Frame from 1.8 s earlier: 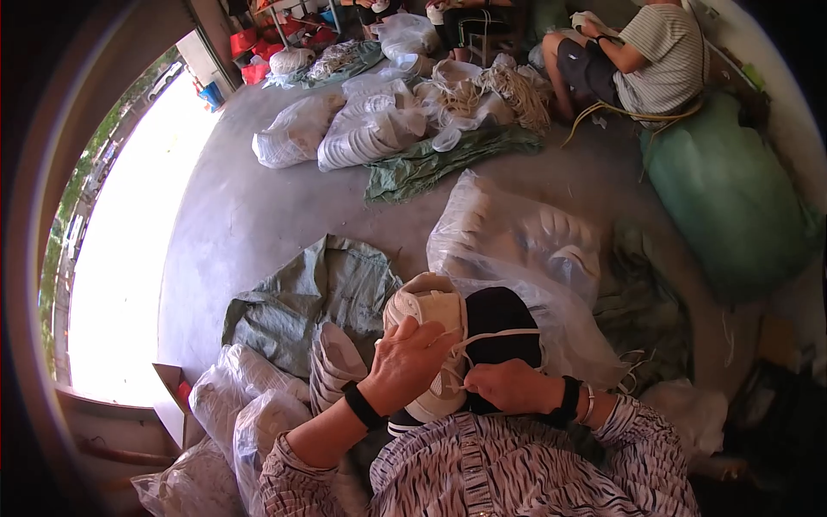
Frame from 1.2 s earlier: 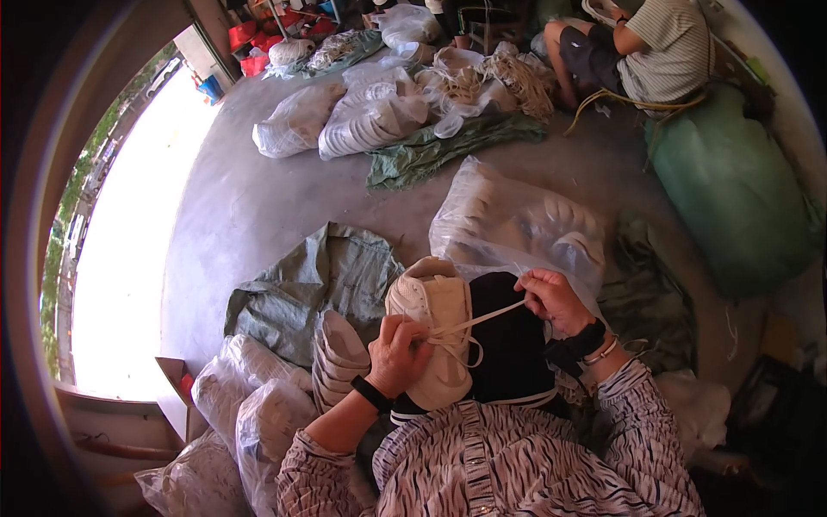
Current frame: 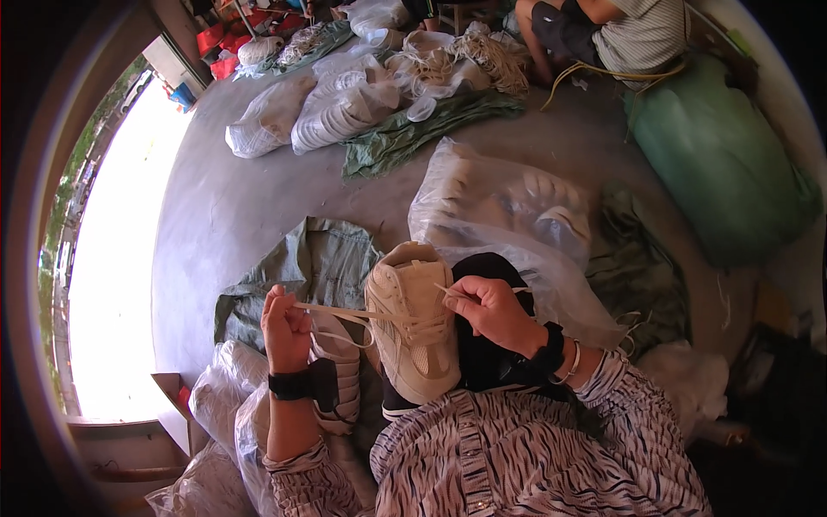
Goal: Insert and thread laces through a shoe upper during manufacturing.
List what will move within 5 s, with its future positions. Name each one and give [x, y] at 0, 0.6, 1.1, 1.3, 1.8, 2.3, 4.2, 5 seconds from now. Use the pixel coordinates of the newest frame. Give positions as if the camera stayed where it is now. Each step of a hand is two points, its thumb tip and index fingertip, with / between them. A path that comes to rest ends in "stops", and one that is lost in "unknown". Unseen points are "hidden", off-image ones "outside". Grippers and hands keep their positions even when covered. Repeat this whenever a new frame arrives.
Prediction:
flat cream shoelace: [401, 323] [419, 329] [425, 328] [426, 327] [426, 327] [429, 328] [419, 320] [412, 325]
left hand: [301, 295]/[294, 289] [332, 325]/[330, 309] [383, 329]/[390, 326] [398, 331]/[395, 347] [402, 327]/[396, 333] [406, 316]/[395, 324] [411, 281]/[414, 278] [278, 278]/[294, 289]
right hand: [452, 299]/[453, 301] [534, 290]/[532, 284] [464, 313]/[468, 309] [463, 311]/[469, 310] [460, 317]/[458, 312] [464, 319]/[458, 312] [406, 306]/[398, 306] [581, 181]/[563, 198]

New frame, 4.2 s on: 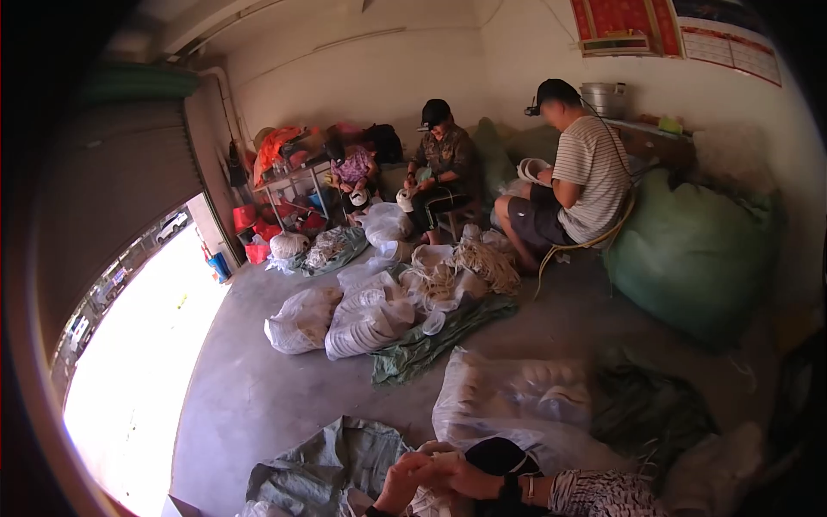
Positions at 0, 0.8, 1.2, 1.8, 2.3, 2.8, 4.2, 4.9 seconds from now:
flat cream shoelace: [439, 491] [434, 493] [442, 491] [457, 492] [447, 490] [443, 492] [461, 489] [443, 495]
left hand: [431, 466]/[434, 464] [325, 461]/[339, 470] [289, 470]/[306, 477] [441, 498]/[441, 492] [430, 495]/[426, 491] [405, 496]/[399, 497] [440, 493]/[439, 486] [413, 491]/[415, 503]
right hand: [428, 481]/[423, 482] [539, 377]/[528, 392] [609, 374]/[603, 381] [480, 488]/[479, 486] [522, 438]/[525, 440] [474, 499]/[470, 497] [485, 463]/[483, 458] [465, 481]/[468, 479]

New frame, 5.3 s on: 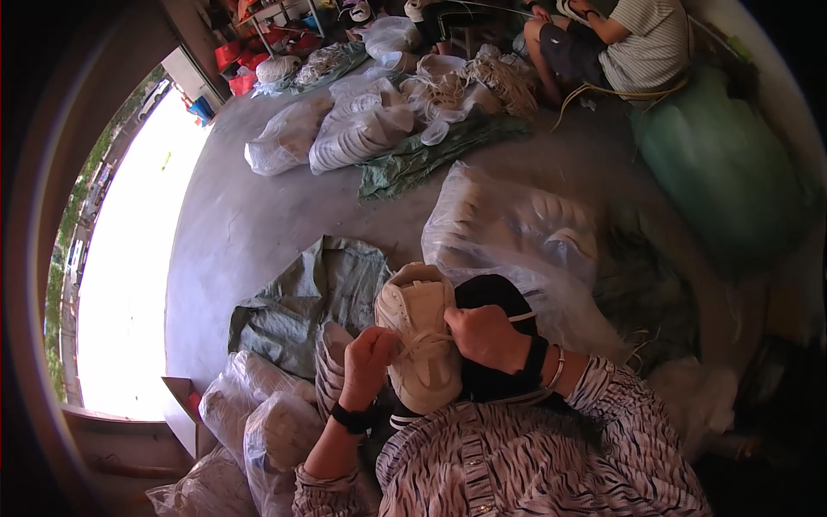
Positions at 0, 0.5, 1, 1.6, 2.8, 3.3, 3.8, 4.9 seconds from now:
cream sneaker upper: [420, 337] [424, 337] [430, 349] [431, 355] [427, 343] [436, 351] [438, 341] [414, 334]
flat cream shoelace: [421, 340] [431, 338] [439, 341] [435, 343] [447, 335] [459, 337] [474, 321] [397, 332]
left hand: [386, 334]/[394, 339] [403, 326]/[402, 333] [417, 324]/[422, 314] [436, 304]/[443, 280] [414, 331]/[412, 318] [432, 313]/[434, 298] [415, 299]/[429, 293] [476, 339]/[487, 314]
right hand: [457, 323]/[456, 320] [470, 325]/[463, 322] [469, 324]/[458, 318] [456, 316]/[447, 305] [472, 295]/[463, 298] [477, 297]/[471, 297] [490, 280]/[479, 280] [454, 304]/[452, 299]

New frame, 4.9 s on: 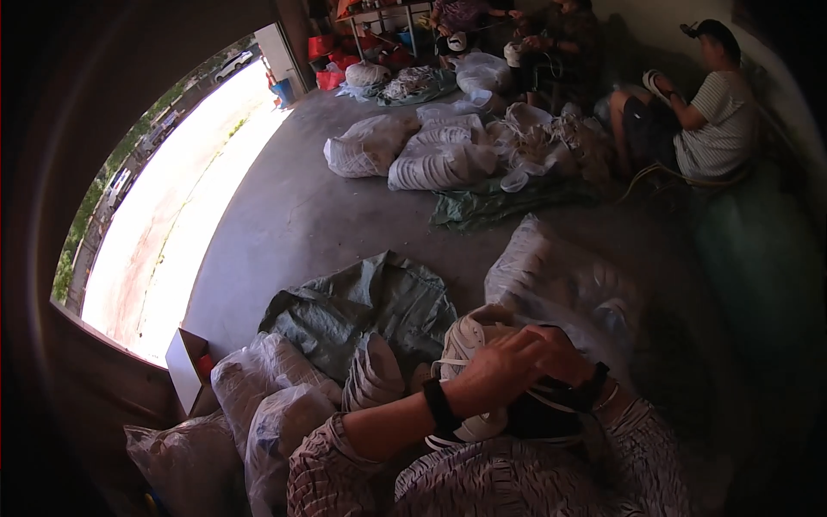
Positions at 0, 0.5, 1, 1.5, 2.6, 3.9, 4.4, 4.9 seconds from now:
flat cream shoelace: [460, 363] [492, 383] [481, 381] [481, 381] [488, 368] [487, 371] [485, 368] [486, 364]
left hand: [535, 384]/[550, 363] [478, 356]/[478, 348] [471, 353]/[484, 341] [484, 368]/[481, 359] [263, 328]/[273, 321] [449, 359]/[448, 358] [436, 335]/[439, 330] [395, 328]/[399, 318]
right hand: [517, 349]/[514, 345] [508, 361]/[513, 356] [502, 357]/[510, 359] [503, 352]/[504, 348] [693, 335]/[686, 335] [518, 379]/[524, 373] [522, 386]/[524, 379] [520, 367]/[525, 349]

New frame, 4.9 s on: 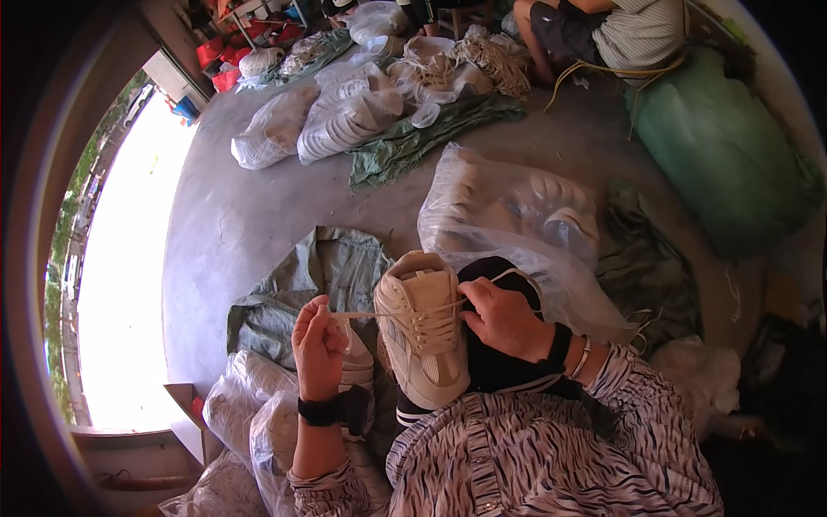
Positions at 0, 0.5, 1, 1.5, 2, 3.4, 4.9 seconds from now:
flat cream shoelace: [426, 318] [431, 321] [433, 324] [434, 324] [435, 325] [450, 311] [500, 283]
left hand: [322, 309]/[323, 297] [396, 328]/[388, 321] [371, 317]/[371, 295] [395, 331]/[405, 337] [408, 324]/[400, 333] [397, 315]/[418, 305] [435, 319]/[437, 320]
right hand: [465, 311]/[463, 291] [518, 291]/[512, 288] [477, 294]/[470, 286] [466, 310]/[470, 306] [471, 310]/[462, 305] [482, 204]/[474, 213] [653, 144]/[640, 137]

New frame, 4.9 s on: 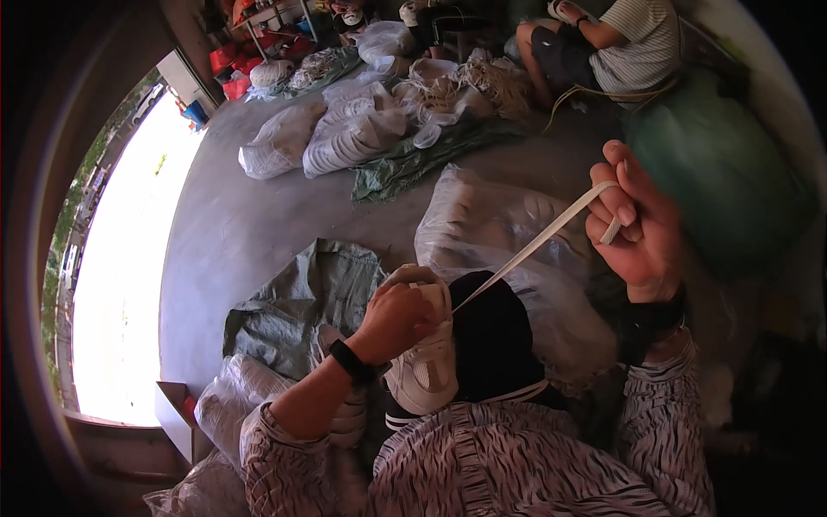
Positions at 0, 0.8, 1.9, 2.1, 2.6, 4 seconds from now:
flat cream shoelace: [485, 287] [491, 271] [417, 342] [418, 345] [432, 309] [413, 331]
left hand: [427, 328]/[429, 329] [428, 333]/[430, 331] [384, 332]/[389, 323] [385, 335]/[385, 323] [408, 337]/[401, 328] [238, 337]/[243, 331]
right hand: [624, 160]/[612, 153] [582, 147]/[565, 141] [453, 280]/[447, 274] [395, 324]/[391, 317] [510, 205]/[508, 210] [531, 269]/[526, 248]

